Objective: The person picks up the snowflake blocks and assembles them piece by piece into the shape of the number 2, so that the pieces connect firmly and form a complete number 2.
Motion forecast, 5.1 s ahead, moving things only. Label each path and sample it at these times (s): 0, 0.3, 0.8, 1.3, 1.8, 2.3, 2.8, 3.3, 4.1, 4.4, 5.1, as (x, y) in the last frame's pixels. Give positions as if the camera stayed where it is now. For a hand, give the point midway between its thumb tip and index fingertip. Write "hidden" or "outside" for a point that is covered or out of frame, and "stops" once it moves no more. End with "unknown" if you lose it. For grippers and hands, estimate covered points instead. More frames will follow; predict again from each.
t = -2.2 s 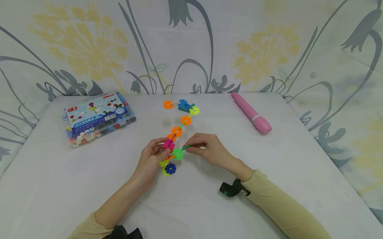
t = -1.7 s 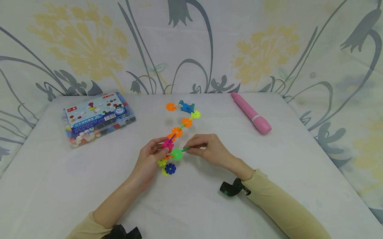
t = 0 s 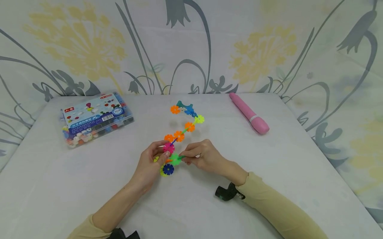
multicolored snowflake block chain: (178, 138) (175, 134) (174, 134) (184, 144) (186, 147) (175, 140) (161, 131) (161, 131) (152, 125) (153, 126) (171, 142)
dark green snowflake block: (182, 157) (181, 154) (183, 152) (190, 164) (194, 168) (185, 157) (173, 147) (172, 147) (161, 143) (161, 145) (178, 158)
orange snowflake block: (169, 138) (169, 138) (169, 138) (169, 138) (169, 138) (169, 138) (169, 139) (170, 143) (170, 153) (173, 161) (197, 162)
white snowflake block: hidden hidden hidden (157, 145) (157, 145) hidden hidden hidden hidden hidden (189, 174)
dark blue snowflake block: (169, 169) (169, 169) (169, 169) (169, 169) (169, 169) (169, 169) (169, 169) (169, 169) (169, 169) (171, 181) (178, 191)
neon yellow snowflake block: (163, 173) (163, 173) (163, 173) (163, 173) (163, 173) (163, 173) (163, 173) (163, 173) (163, 173) (164, 178) (169, 189)
left hand: (171, 147) (169, 144) (168, 144) (177, 153) (182, 157) (172, 150) (161, 140) (158, 139) (147, 133) (148, 135) (168, 149)
right hand: (183, 158) (181, 155) (192, 142) (203, 123) (199, 126) (183, 125) (172, 137) (172, 142) (163, 159) (166, 170) (191, 166)

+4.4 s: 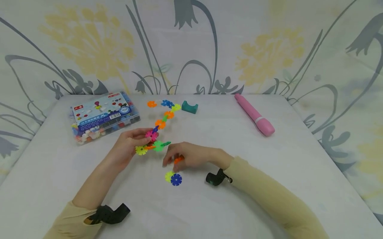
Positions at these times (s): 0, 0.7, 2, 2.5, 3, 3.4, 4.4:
multicolored snowflake block chain: (159, 125) (176, 141) (180, 144) stops
dark green snowflake block: (166, 144) (183, 157) (185, 161) stops
orange snowflake block: (178, 160) (202, 162) (197, 160) (193, 162) stops
dark blue snowflake block: (176, 179) (182, 190) stops
neon yellow snowflake block: (169, 177) (174, 187) stops
left hand: (154, 133) (173, 148) (175, 162) stops
right hand: (171, 169) (196, 166) (197, 160) (193, 157) (193, 157) (192, 159) (196, 167)

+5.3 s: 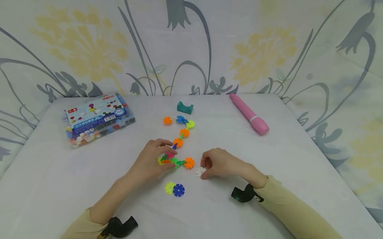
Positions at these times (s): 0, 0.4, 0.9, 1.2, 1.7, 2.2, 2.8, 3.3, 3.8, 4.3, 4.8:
white snowflake block: (200, 172) (198, 166) (198, 161) (197, 160) (196, 161) stops
dark blue snowflake block: (179, 190) (179, 190) (179, 190) (179, 190) (179, 190) (179, 190) (179, 190) (181, 189) (208, 159) (207, 164) (205, 164)
left hand: (178, 161) (191, 164) stops
right hand: (204, 172) (204, 164) (202, 163) (200, 164) (198, 165) (199, 165) (183, 188) (184, 191) (208, 160) stops

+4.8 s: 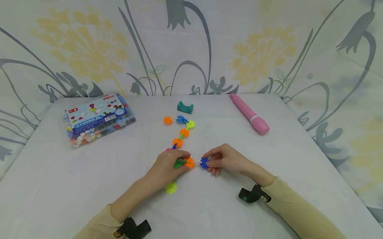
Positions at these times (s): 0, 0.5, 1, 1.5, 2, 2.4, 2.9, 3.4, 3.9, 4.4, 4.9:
neon yellow snowflake block: (171, 188) (171, 188) (171, 188) (171, 188) (171, 188) (171, 188) (171, 188) (174, 191) (192, 186) (214, 158) (214, 162)
right hand: (207, 162) (206, 162) (204, 162) (205, 162) (195, 173) (179, 185) (175, 190) (176, 190) (195, 186) (217, 160) (217, 164)

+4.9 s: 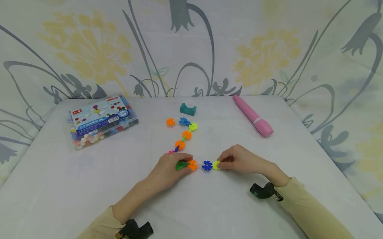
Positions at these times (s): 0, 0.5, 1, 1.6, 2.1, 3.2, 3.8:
left hand: (194, 164) (194, 164) (195, 164) (195, 164) (194, 163) (211, 164) (212, 164)

